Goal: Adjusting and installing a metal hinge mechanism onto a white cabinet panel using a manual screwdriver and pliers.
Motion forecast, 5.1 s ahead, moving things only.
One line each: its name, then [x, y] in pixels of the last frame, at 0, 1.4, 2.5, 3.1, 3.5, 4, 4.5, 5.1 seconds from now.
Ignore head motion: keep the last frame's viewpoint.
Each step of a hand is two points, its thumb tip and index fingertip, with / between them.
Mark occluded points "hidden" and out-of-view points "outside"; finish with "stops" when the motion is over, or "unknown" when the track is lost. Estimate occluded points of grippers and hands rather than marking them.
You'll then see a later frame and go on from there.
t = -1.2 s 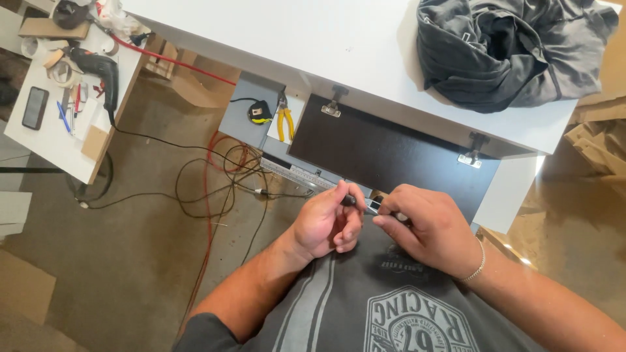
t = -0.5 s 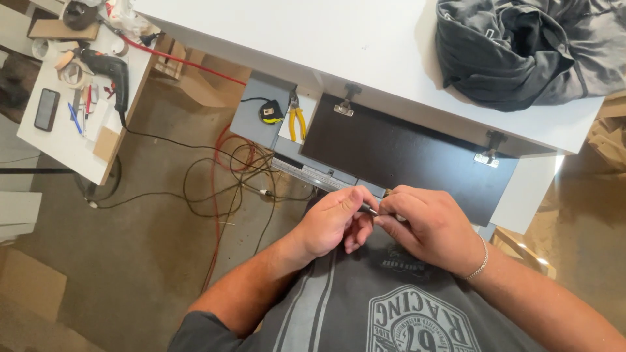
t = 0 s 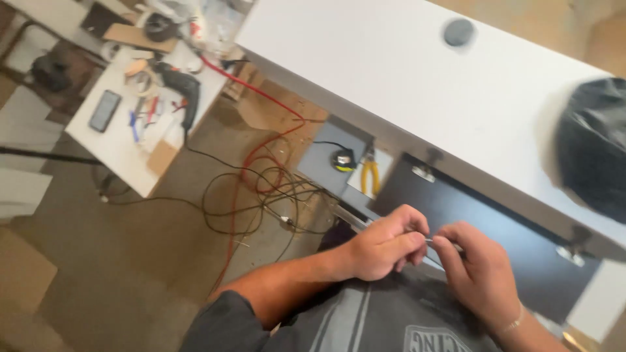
small black fitting with metal pin: [424, 240] [372, 180] [396, 183] [394, 186] [390, 187] [389, 171] [398, 98] [399, 97]
dark manual screwdriver: [458, 249] hidden hidden hidden hidden [429, 235] [446, 281] [460, 296]
left hand: [420, 236]/[424, 234] [368, 183]/[375, 174] [386, 190]/[401, 168] [393, 185]/[397, 180] [391, 182]/[400, 189] [389, 177]/[396, 167] [394, 102]/[396, 95] [397, 101]/[398, 94]
right hand: [439, 241]/[438, 247] [395, 185]/[393, 208] [418, 183]/[409, 211] [414, 182]/[407, 210] [410, 186]/[403, 214] [422, 191]/[416, 188] [466, 246]/[444, 250] [463, 265]/[480, 253]

